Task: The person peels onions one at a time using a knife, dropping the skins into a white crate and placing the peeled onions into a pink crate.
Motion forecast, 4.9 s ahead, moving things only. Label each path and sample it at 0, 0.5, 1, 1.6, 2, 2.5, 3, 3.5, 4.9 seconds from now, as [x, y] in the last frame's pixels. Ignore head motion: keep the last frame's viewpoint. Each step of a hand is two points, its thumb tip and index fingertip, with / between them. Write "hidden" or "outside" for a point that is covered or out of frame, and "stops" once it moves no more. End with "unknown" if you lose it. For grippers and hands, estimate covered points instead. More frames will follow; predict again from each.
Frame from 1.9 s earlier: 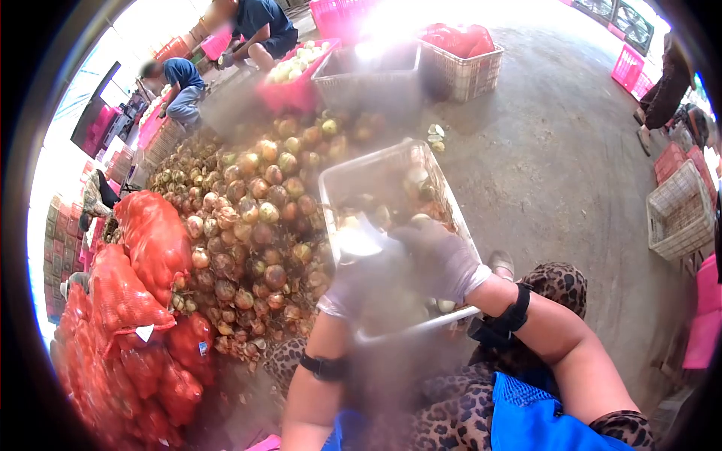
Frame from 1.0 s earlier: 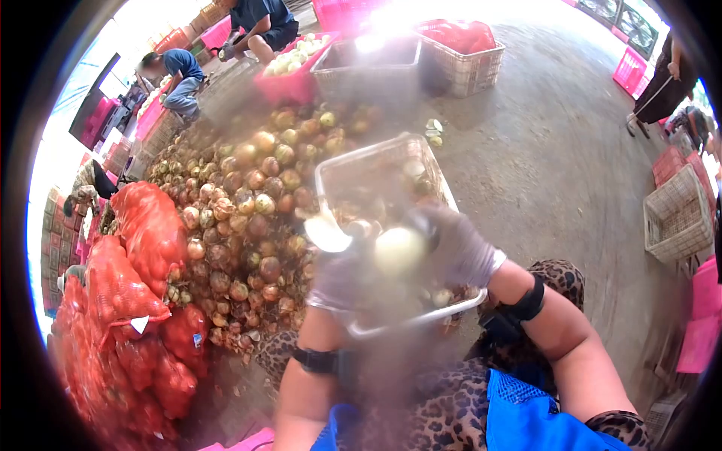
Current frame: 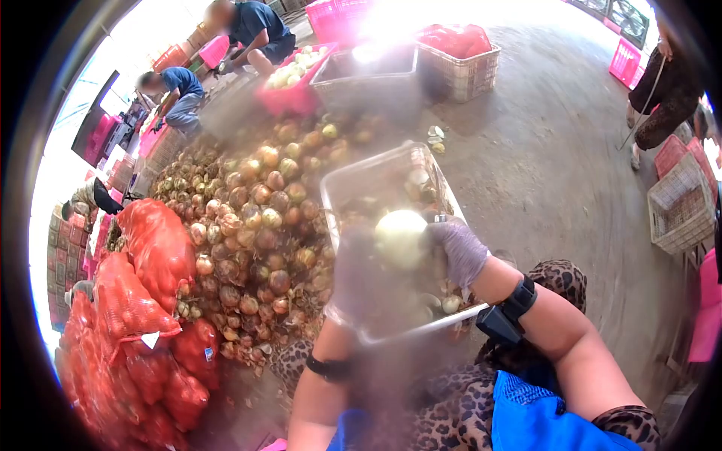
peeled white onion: [402, 238] [411, 223] [398, 232] [407, 222] [412, 218] [378, 236] [376, 252] [245, 320] hidden
small metal knife: [438, 248] [440, 245] [430, 237] [438, 246] [446, 252] [425, 248] [397, 251] hidden [400, 250]
left hand: [405, 259]/[378, 243] [404, 260]/[380, 231] [400, 257]/[375, 243] [394, 245]/[384, 230] [384, 256]/[369, 215] [337, 235]/[371, 222] [356, 252]/[383, 239] [225, 344]/[231, 316] [303, 261]/[293, 252]
right hand: [422, 228]/[415, 230] [437, 218]/[423, 222] [419, 241]/[398, 226] [422, 230]/[404, 224] [444, 210]/[404, 218] [412, 232]/[392, 253] [409, 267]/[404, 252] [447, 256]/[441, 253] [405, 261]/[399, 244]

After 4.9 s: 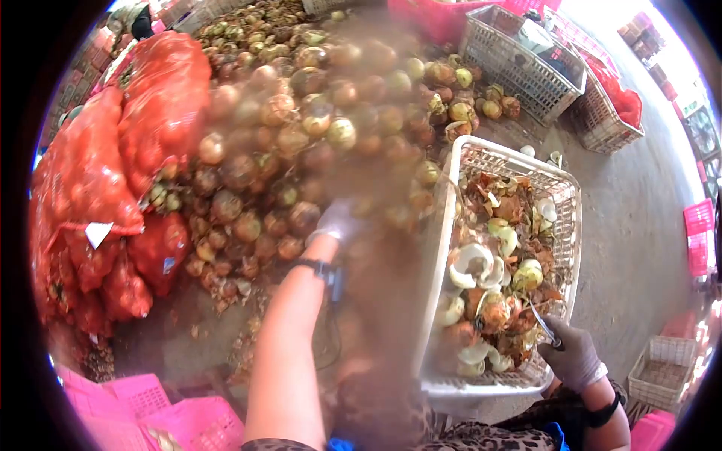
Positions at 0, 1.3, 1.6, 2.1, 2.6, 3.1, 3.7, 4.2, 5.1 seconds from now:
large round onion: hidden [609, 386] [594, 381] [549, 382] [569, 394] [592, 410] [511, 400] [544, 425] [602, 441]
small metal knife: [545, 327] hidden hidden hidden hidden hidden [537, 392] [562, 366] [595, 324]
left hand: [366, 224]/[354, 199] [599, 419]/[619, 344] [599, 419]/[592, 347] [528, 415]/[562, 327] [561, 447]/[570, 342] [589, 411]/[624, 373] [507, 403]/[532, 356] outside/[561, 365] outside/[618, 398]
right hand: [545, 346]/[546, 319] [572, 379]/[585, 346] [615, 397]/[623, 341] [559, 429]/[558, 420] [560, 411]/[558, 395] [543, 404]/[544, 388] [550, 402]/[557, 386] [519, 436]/[521, 426] [588, 348]/[592, 328]

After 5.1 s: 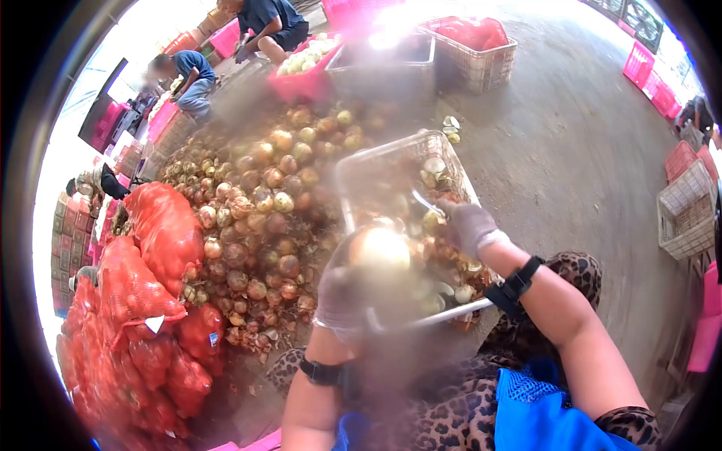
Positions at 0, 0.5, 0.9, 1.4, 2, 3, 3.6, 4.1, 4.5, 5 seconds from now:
large round onion: [378, 255] [385, 242] [393, 253] [338, 232] [348, 226] [365, 229] [365, 246] [383, 228] [382, 236] [380, 236]
small metal knife: [432, 207] [423, 214] [415, 220] [404, 229] [392, 250] hidden hidden hidden hidden hidden
left hand: [351, 268]/[381, 226] [387, 247]/[392, 222] [399, 263]/[390, 225] [340, 254]/[341, 219] [348, 246]/[344, 219] [381, 248]/[354, 208] [302, 254]/[390, 216] [373, 246]/[383, 225] [378, 251]/[384, 229] [384, 252]/[379, 222]
right hand: [440, 226]/[440, 212] [415, 261]/[418, 229] [421, 268]/[420, 230] [412, 256]/[404, 244] [407, 273]/[405, 249] [397, 246]/[388, 211] [414, 224]/[405, 194] [402, 238]/[400, 198] [405, 253]/[389, 223] [406, 259]/[395, 237]

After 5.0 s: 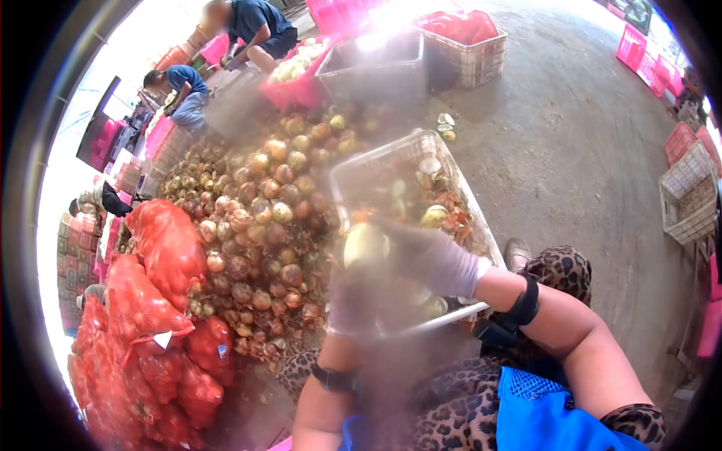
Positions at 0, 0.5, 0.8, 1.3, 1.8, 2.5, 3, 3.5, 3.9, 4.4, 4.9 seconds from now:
large round onion: [368, 248] [379, 262] [378, 276] [363, 259] [385, 260] [398, 250] [371, 253] [392, 260] [380, 262] [327, 238] [350, 250]
left hand: [371, 265]/[368, 232] [396, 284]/[376, 230] [386, 299]/[370, 232] [352, 259]/[359, 222] [409, 284]/[366, 226] [398, 261]/[384, 230] [393, 268]/[362, 227] [410, 280]/[387, 238] [398, 284]/[380, 233] [322, 246]/[336, 218] [383, 265]/[333, 223]
right hand: [397, 268]/[386, 247] [403, 256]/[390, 232] [403, 254]/[396, 239] [411, 241]/[416, 225] [398, 278]/[400, 241] [429, 241]/[421, 234] [432, 223]/[427, 210] [411, 261]/[403, 233] [408, 266]/[397, 236] [414, 261]/[411, 242] [408, 278]/[417, 277]

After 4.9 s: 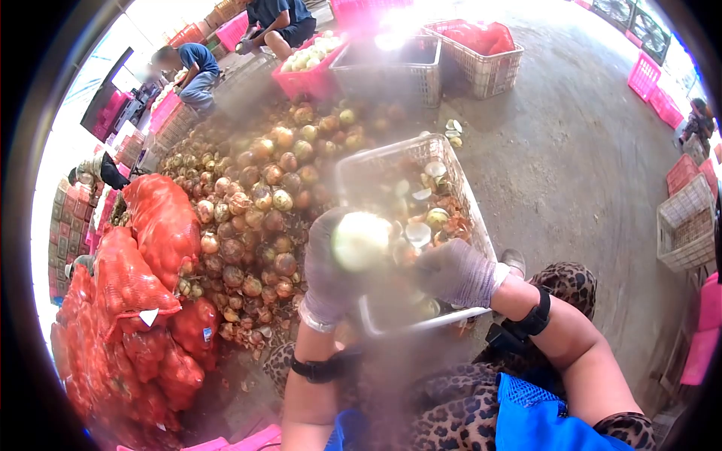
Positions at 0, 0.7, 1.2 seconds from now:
large round onion: [361, 241] [379, 243] [384, 236]
left hand: [391, 260]/[347, 211] [394, 268]/[370, 215] [410, 258]/[372, 203]

